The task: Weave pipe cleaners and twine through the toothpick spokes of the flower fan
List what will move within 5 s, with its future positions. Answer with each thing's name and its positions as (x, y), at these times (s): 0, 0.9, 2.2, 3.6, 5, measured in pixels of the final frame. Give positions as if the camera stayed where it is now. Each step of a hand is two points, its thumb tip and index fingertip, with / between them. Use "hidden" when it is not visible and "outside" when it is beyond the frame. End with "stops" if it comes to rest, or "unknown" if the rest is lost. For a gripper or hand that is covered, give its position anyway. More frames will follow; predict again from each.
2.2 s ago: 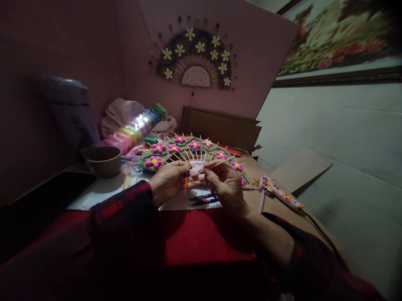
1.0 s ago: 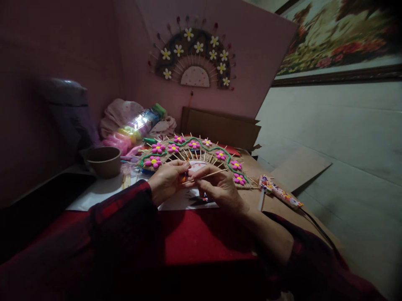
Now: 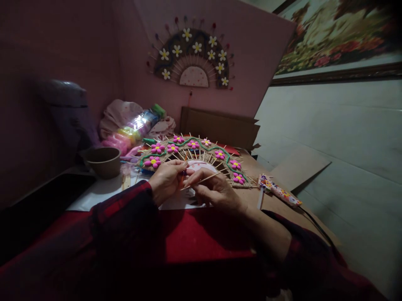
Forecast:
thin wooden skewer: (204, 180) (206, 174) (209, 177) (210, 170) (209, 170)
right hand: (193, 187)/(191, 185) (202, 178)/(199, 176) (199, 185)/(197, 184) (202, 173)/(195, 171) (202, 173)/(195, 171)

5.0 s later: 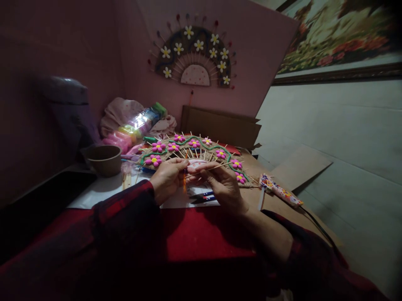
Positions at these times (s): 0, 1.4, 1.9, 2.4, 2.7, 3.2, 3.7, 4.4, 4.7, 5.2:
right hand: (202, 171)/(196, 170) (201, 170)/(199, 169) (203, 167)/(201, 168) (198, 171)/(195, 172) (199, 170)/(196, 171) (198, 172)/(196, 172) (201, 167)/(200, 172) (204, 166)/(204, 171) (208, 164)/(205, 169) (200, 171)/(199, 174)

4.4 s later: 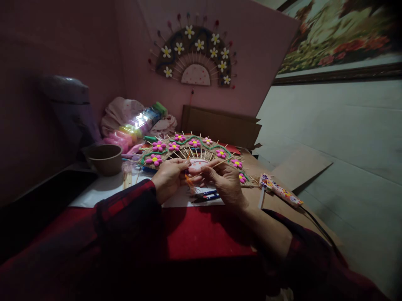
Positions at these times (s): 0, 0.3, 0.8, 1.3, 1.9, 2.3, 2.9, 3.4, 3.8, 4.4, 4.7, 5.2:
thin wooden skewer: (212, 166) (215, 165) (209, 170) (208, 171) (209, 169) (214, 166) (209, 173) (210, 170) (212, 168) (203, 178) (212, 166) (209, 169)
right hand: (204, 165)/(205, 170) (208, 163)/(206, 168) (200, 171)/(199, 173) (199, 172)/(198, 175) (199, 172)/(197, 174) (205, 168)/(201, 170) (203, 175)/(199, 182) (202, 171)/(197, 171) (203, 170)/(198, 171) (195, 185)/(194, 192) (203, 167)/(200, 171) (201, 171)/(197, 172)

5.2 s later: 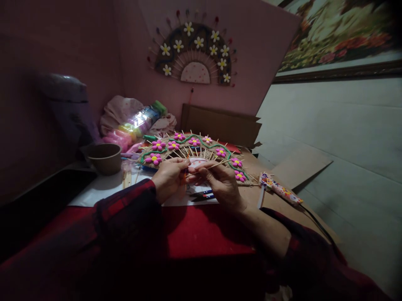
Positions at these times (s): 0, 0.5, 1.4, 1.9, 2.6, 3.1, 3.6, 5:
thin wooden skewer: (209, 168) (207, 170) (222, 158) (222, 157) (222, 159) hidden hidden hidden
orange yarn tassel with bead: (183, 176) (184, 177) (190, 173) (194, 173) (201, 169) (193, 170) (184, 169) (222, 167)
left hand: (190, 163)/(191, 162) (190, 162)/(189, 163) (195, 164)/(195, 164) (202, 166)/(202, 168) (208, 162)/(214, 170) (201, 158)/(200, 162) (192, 153)/(191, 157) (191, 159)/(191, 161)
right hand: (201, 170)/(196, 171) (197, 173)/(193, 176) (217, 156)/(212, 160) (219, 153)/(214, 160) (209, 158)/(209, 167) (214, 156)/(210, 162) (195, 180)/(195, 181) (222, 153)/(223, 153)

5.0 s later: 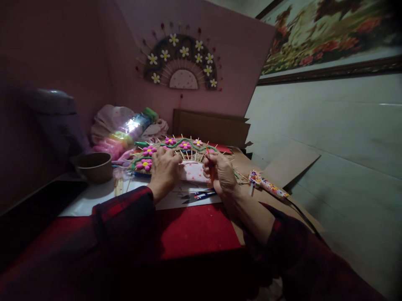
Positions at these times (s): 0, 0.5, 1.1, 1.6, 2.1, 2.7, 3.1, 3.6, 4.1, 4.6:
pink flower fan with stick spokes: (185, 156) (185, 156) (185, 156) (185, 156) (187, 151) (184, 150) (184, 151) (182, 148) (180, 151) (180, 150)
orange yarn tassel with bead: (210, 169) (213, 167) (215, 169) (214, 167) (210, 165) (197, 160) (195, 161) (193, 162) (195, 161) (200, 159)
left hand: (181, 163)/(182, 165) (182, 164)/(183, 167) (183, 175)/(187, 178) (183, 175)/(186, 173) (182, 157)/(189, 152) (180, 159)/(186, 156) (182, 148)/(191, 159) (185, 152)/(188, 156) (189, 153)/(192, 156) (192, 154)/(192, 158)
right hand: (209, 156)/(210, 156) (213, 153)/(214, 153) (215, 152)/(216, 152) (212, 153)/(213, 154) (212, 154)/(210, 155) (199, 161)/(195, 160) (199, 163)/(194, 163) (198, 166)/(192, 165) (198, 161)/(196, 163) (200, 155)/(200, 158)

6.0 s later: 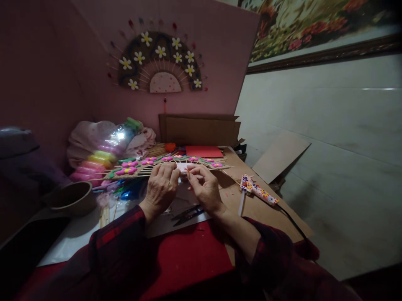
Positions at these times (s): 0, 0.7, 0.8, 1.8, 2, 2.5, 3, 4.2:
orange yarn tassel with bead: (188, 176) (193, 201) (194, 201) (189, 195) (189, 195) (189, 194) (191, 198) (192, 198)
left hand: (180, 174)/(180, 173) (178, 174)/(180, 174) (178, 174)/(179, 175) (182, 179)/(184, 178) (182, 178)/(184, 178) (182, 177)/(183, 175) (177, 178)/(178, 175) (179, 183)/(185, 181)
right hand: (188, 175)/(188, 178) (183, 181)/(186, 187) (183, 180)/(187, 187) (185, 178)/(186, 180) stops

